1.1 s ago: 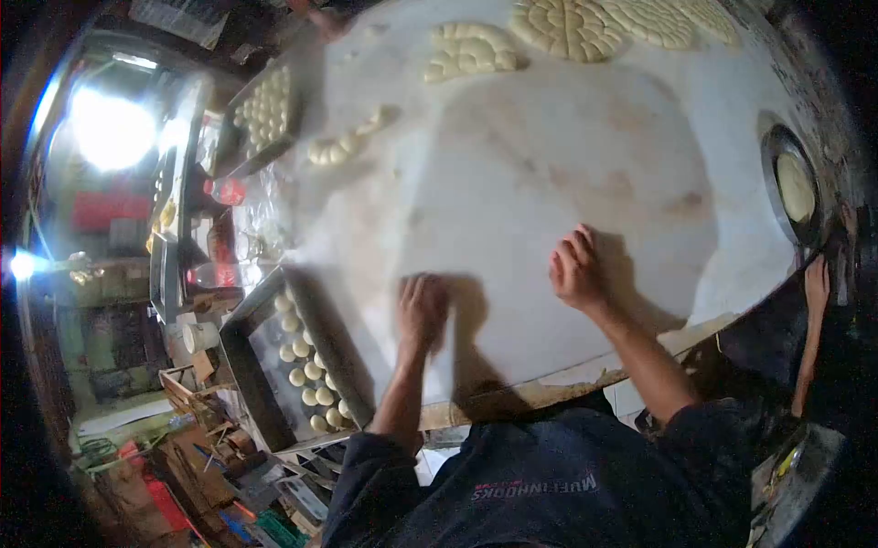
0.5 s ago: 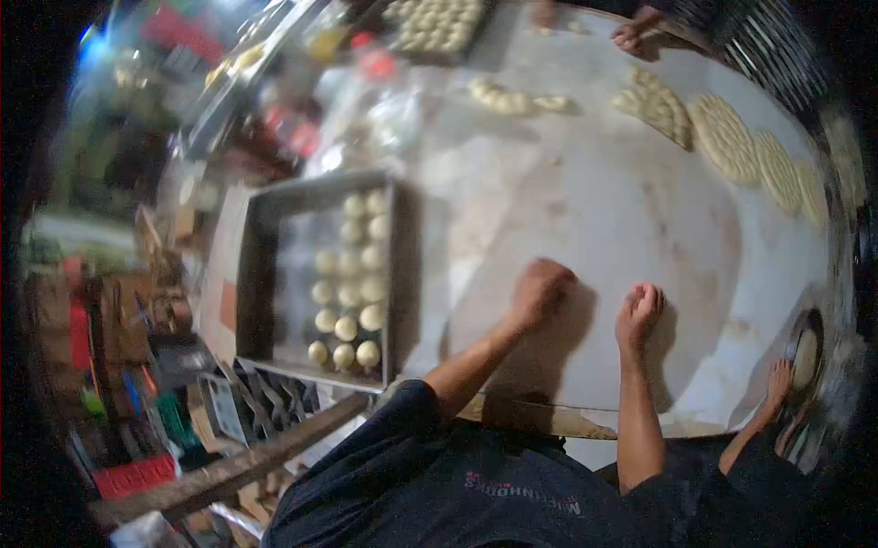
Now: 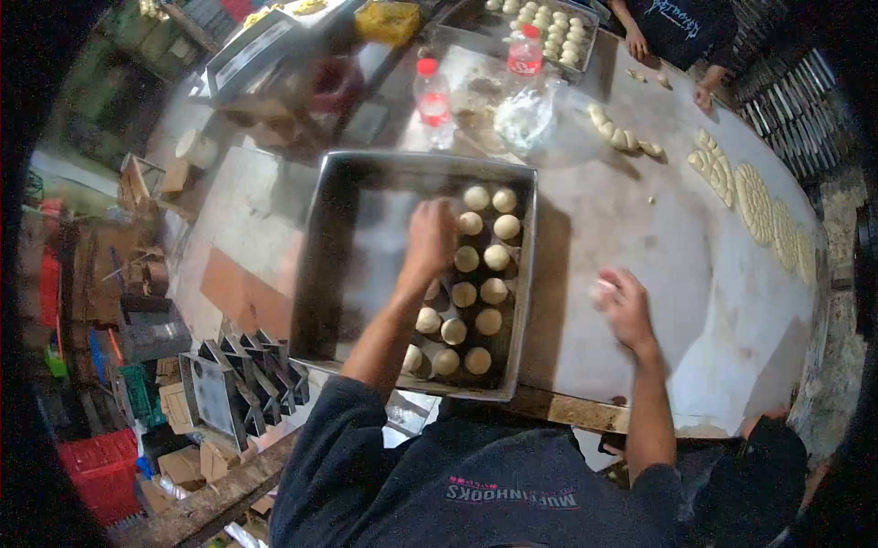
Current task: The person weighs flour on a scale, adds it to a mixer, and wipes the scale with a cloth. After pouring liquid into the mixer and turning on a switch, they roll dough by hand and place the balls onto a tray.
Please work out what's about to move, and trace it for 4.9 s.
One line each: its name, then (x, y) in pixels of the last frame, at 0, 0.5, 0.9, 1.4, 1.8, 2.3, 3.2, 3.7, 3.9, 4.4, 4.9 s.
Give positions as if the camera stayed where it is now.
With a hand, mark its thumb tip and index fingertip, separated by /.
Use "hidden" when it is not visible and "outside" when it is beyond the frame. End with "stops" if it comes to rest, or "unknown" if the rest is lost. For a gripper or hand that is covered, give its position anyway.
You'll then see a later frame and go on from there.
round pale dough ball: (439, 219) hidden hidden hidden (442, 195) stops
round pale dough ball: hidden hidden hidden hidden (655, 308) (677, 385) hidden hidden (682, 370) (384, 321) hidden
left hand: (452, 223)/(448, 197) (512, 197)/(493, 145) (701, 167)/(695, 156) (682, 149)/(672, 147) (667, 287)/(667, 293) (604, 353)/(597, 346) (645, 334)/(649, 321) (630, 329)/(635, 321) (571, 379)/(580, 357) (389, 345)/(369, 312) (694, 279)/(694, 247)
right hand: (602, 286)/(603, 273) (599, 269)/(601, 263) (710, 374)/(706, 381) (706, 377)/(709, 378) (694, 363)/(685, 368) (688, 384)/(687, 384) (675, 349)/(678, 345) (677, 336)/(680, 337) (685, 357)/(684, 357) (394, 340)/(385, 320) (688, 365)/(690, 368)

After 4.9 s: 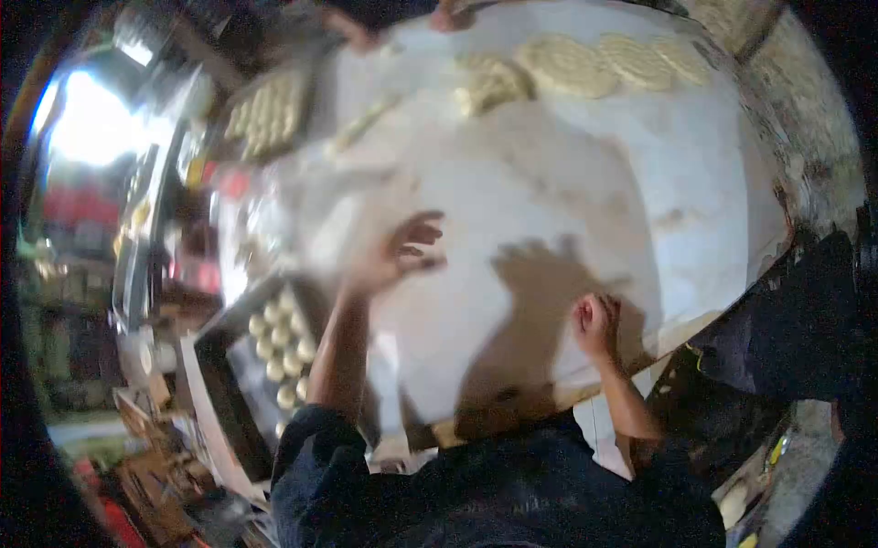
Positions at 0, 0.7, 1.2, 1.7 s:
pale dough lump: hidden (481, 112) (491, 345) (607, 331)
left hand: (440, 255)/(436, 212) (477, 127)/(473, 129) (459, 354)/(467, 340) (423, 346)/(413, 334)
right hand: (579, 304)/(584, 306) (615, 267)/(621, 270) (486, 345)/(507, 325) (596, 328)/(605, 318)

